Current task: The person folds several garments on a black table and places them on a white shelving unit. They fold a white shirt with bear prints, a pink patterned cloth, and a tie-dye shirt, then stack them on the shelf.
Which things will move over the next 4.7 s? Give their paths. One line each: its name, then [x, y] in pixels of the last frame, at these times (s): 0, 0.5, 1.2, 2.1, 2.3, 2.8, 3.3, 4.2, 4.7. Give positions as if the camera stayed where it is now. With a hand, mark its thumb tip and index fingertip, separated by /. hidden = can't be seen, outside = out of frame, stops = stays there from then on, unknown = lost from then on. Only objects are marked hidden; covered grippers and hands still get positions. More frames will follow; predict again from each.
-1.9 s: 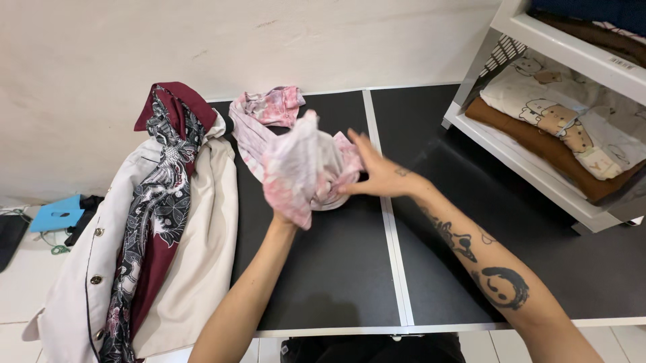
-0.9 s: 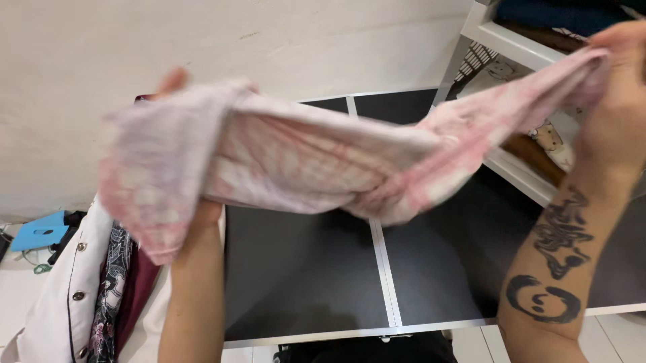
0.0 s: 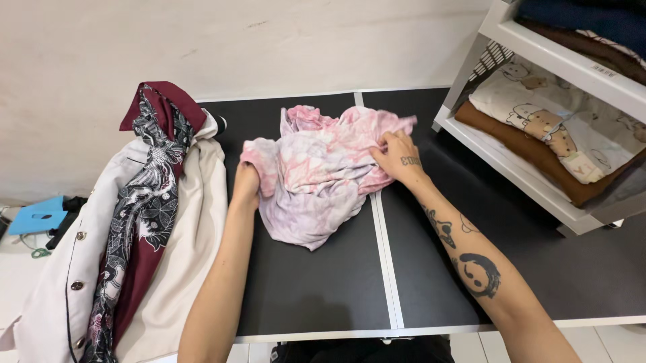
pink and lavender tie-dye shirt: [321, 169] [334, 198] [323, 266] [346, 164] [347, 168] [342, 165] [342, 164] [359, 224] [358, 233]
left hand: [255, 152]/[264, 148] [326, 202]/[325, 181] [231, 126]/[223, 109] [352, 232]/[342, 201] [347, 226]/[343, 215] [221, 184]/[224, 184] [298, 229]/[276, 193] [268, 334]/[281, 304] [314, 235]/[310, 205]
right hand: [370, 153]/[383, 143] [344, 189]/[350, 182] [623, 81]/outside [361, 226]/[353, 205] [361, 235]/[354, 222] [448, 155]/[442, 155] [419, 203]/[446, 204] [531, 284]/[521, 275] [412, 243]/[417, 213]

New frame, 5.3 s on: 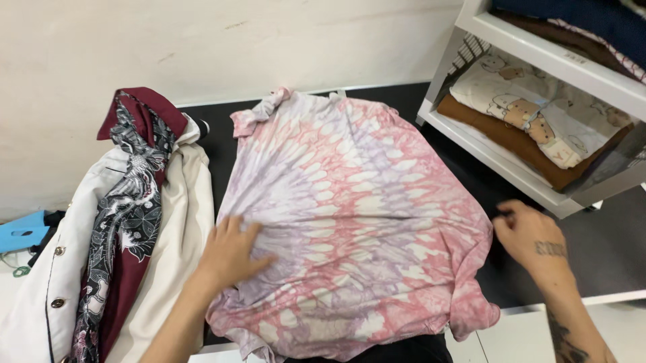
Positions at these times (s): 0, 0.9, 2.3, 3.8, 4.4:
pink and lavender tie-dye shirt: [348, 222] [343, 206] [345, 215] [340, 198] [339, 203]
left hand: [273, 259]/[260, 225] [273, 125]/[264, 108] [290, 148]/[276, 120] [226, 110]/[229, 105] [290, 143]/[281, 121]
right hand: [497, 221]/[502, 208] [365, 108]/[368, 111] [387, 178]/[410, 147] [377, 77]/[375, 79] [348, 136]/[359, 108]

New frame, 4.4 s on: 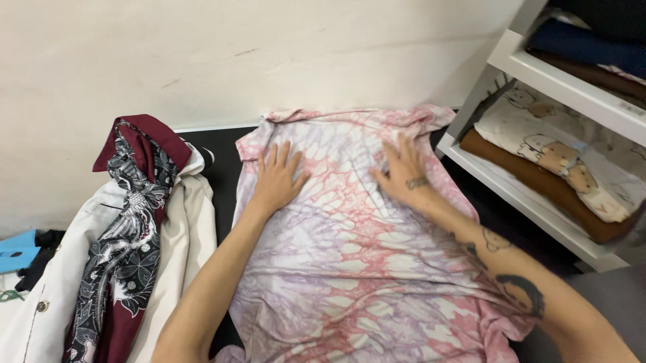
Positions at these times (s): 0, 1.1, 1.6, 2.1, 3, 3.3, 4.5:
pink and lavender tie-dye shirt: [358, 242] [342, 242] [336, 244] [333, 248] [338, 271] [333, 254] [335, 243]
left hand: [308, 174]/[299, 150] [425, 139]/[421, 127] [438, 111]/[431, 105] [429, 112]/[420, 111] [337, 134]/[311, 109] [339, 130]/[323, 117] [357, 161]/[361, 143]
right hand: [371, 171]/[384, 142] outside/[521, 351] outside/[518, 340] outside/[526, 356] outside [396, 231]/[390, 221] [386, 104]/[383, 100]

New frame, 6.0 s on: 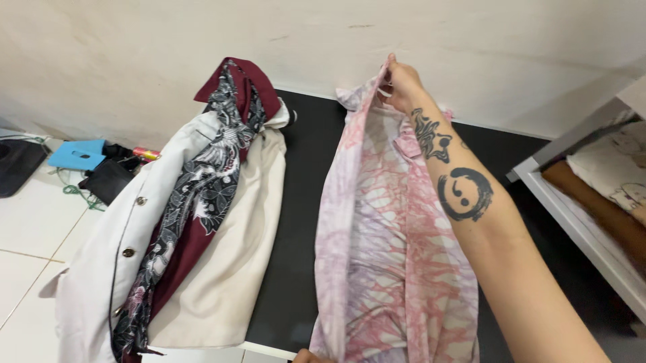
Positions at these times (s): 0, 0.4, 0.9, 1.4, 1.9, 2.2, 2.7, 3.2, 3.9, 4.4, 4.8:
pink and lavender tie-dye shirt: [389, 232] [398, 249] [396, 240] [406, 228] [406, 227] [404, 227] [404, 241] [410, 265] [409, 270] [413, 291] [419, 240]
left hand: [325, 362]/[322, 356] [332, 336]/[331, 329] [366, 159]/[364, 157] [383, 118]/[389, 102] [373, 120]/[388, 101] [372, 126]/[389, 105] [374, 137]/[381, 114] [323, 347]/[309, 336] outside outside [354, 263]/[366, 236]
right hand: [392, 54]/[384, 68] [427, 91]/[416, 101] [419, 121]/[423, 121] [445, 124]/[448, 124] [439, 131]/[450, 104] [409, 135]/[405, 104] [409, 184]/[403, 172] outside outside outside [543, 305]/[477, 284]

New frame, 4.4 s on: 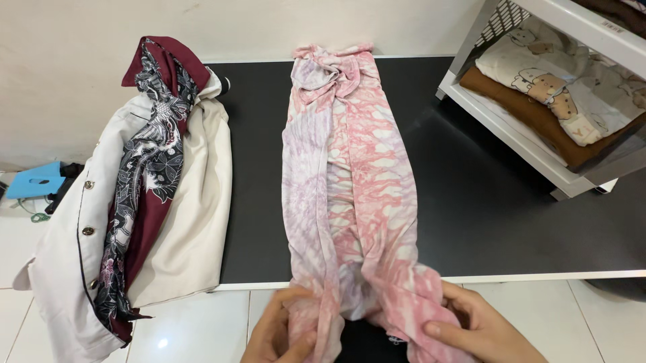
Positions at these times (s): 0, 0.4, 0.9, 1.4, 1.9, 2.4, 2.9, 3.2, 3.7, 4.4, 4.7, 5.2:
pink and lavender tie-dye shirt: [348, 197] [346, 154] [342, 151] [347, 159] [345, 156] [345, 156] [345, 165] [352, 172] [352, 153] stops
left hand: [313, 335]/[309, 293] [280, 177]/[293, 158] [313, 218]/[316, 203] [336, 146]/[333, 144] [330, 161]/[311, 149] [301, 228]/[300, 218] [304, 258]/[305, 238] [295, 268]/[299, 253] [307, 143]/[301, 144] [304, 160]/[303, 149] [310, 167]/[302, 145] [305, 227]/[315, 201]
right hand: [432, 327]/[417, 284] [436, 165]/[392, 171] [389, 188]/[387, 172] [373, 153]/[374, 144] [384, 147]/[401, 133] [408, 233]/[407, 216] [424, 244]/[415, 229] [462, 254]/[442, 237] [404, 143]/[405, 130] [401, 149]/[395, 139] [404, 148]/[409, 131] [413, 215]/[398, 193]

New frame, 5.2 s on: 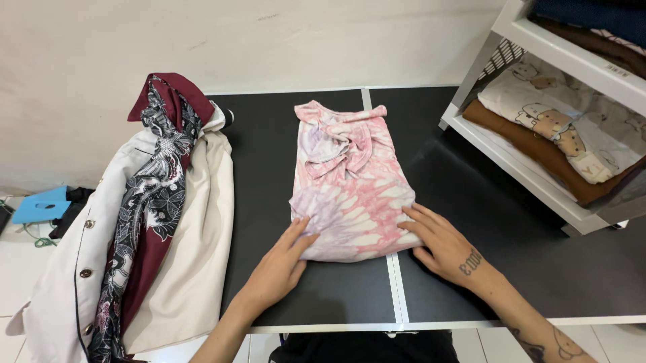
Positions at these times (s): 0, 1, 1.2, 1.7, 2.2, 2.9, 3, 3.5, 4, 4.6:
pink and lavender tie-dye shirt: [350, 185] [351, 195] [351, 195] [351, 155] [365, 184] [363, 185] [363, 182] [367, 179] [365, 176] [372, 165]
left hand: [306, 261]/[316, 234] [308, 178]/[282, 161] [306, 170]/[293, 162] [295, 125]/[291, 119] [301, 230]/[319, 210] [337, 230]/[346, 197] [338, 226]/[348, 201] [340, 178]/[336, 173] [358, 200]/[355, 181] [365, 167]/[363, 159]
right hand: [417, 247]/[401, 224] [391, 162]/[410, 138] [385, 170]/[404, 147] [404, 142]/[407, 118] [440, 229]/[418, 192] [397, 227]/[387, 194] [399, 218]/[387, 196] [400, 181]/[398, 169] [400, 181]/[398, 177] [380, 175]/[388, 157]

